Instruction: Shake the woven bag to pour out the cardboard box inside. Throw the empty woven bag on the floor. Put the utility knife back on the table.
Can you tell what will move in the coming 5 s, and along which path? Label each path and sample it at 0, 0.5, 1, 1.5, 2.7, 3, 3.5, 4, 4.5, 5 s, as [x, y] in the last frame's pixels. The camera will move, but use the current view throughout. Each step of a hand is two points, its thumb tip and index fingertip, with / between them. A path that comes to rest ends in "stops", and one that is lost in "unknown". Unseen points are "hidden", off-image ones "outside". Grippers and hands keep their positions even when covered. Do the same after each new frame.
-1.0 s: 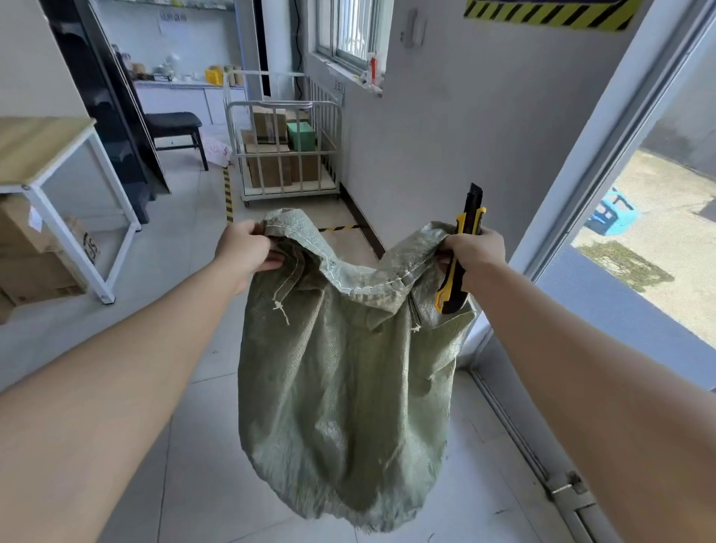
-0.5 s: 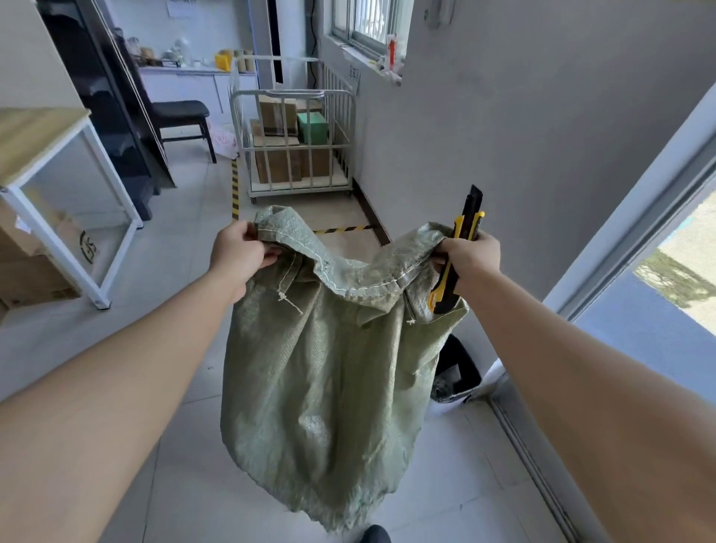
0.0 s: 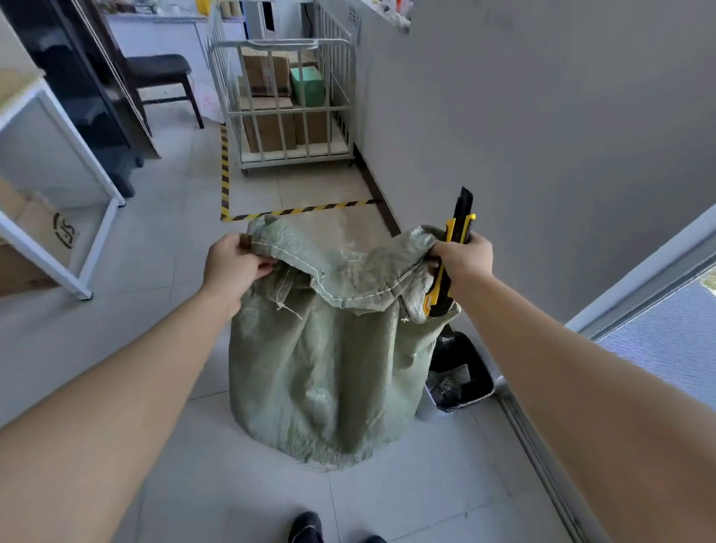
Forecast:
green woven bag: [336, 347] [338, 339] [344, 317] [345, 349] [345, 420] [345, 420] [345, 420] [345, 420] [345, 420] hidden
yellow and black utility knife: [451, 252] [416, 258] [419, 239] [397, 302] [400, 310] [413, 307] [440, 326] [536, 399] outside hidden
left hand: [266, 259]/[267, 244] [273, 256]/[276, 249] [286, 248]/[287, 241] [310, 323]/[313, 316] [343, 304]/[345, 303] [357, 292]/[361, 290] [386, 297]/[389, 295] [466, 337]/[475, 337] outside unknown
right hand: [434, 259]/[443, 246] [403, 261]/[409, 252] [408, 243]/[411, 236] [386, 307]/[388, 295] [395, 303]/[393, 300] [407, 309]/[406, 297] [432, 326]/[435, 313] [528, 399]/[524, 394] outside unknown

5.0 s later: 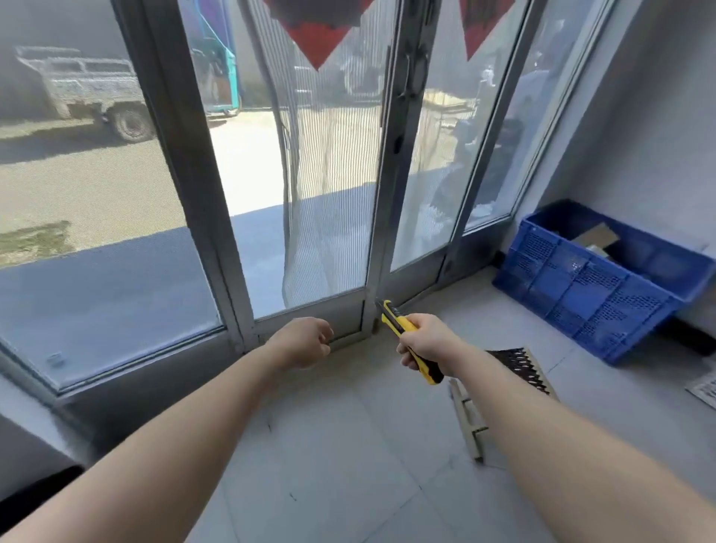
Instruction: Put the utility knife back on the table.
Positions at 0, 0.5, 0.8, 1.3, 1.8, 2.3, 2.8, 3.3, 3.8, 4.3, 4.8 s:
yellow and black utility knife: [409, 341] [575, 354] [650, 355] outside outside outside outside outside outside outside outside
left hand: [326, 344]/[332, 335] [477, 322]/[484, 320] [557, 313]/[561, 311] [663, 319]/[669, 320] outside outside outside outside outside outside outside
right hand: [412, 343]/[400, 337] [568, 352]/[560, 337] [644, 354]/[635, 338] outside outside outside outside outside outside outside outside

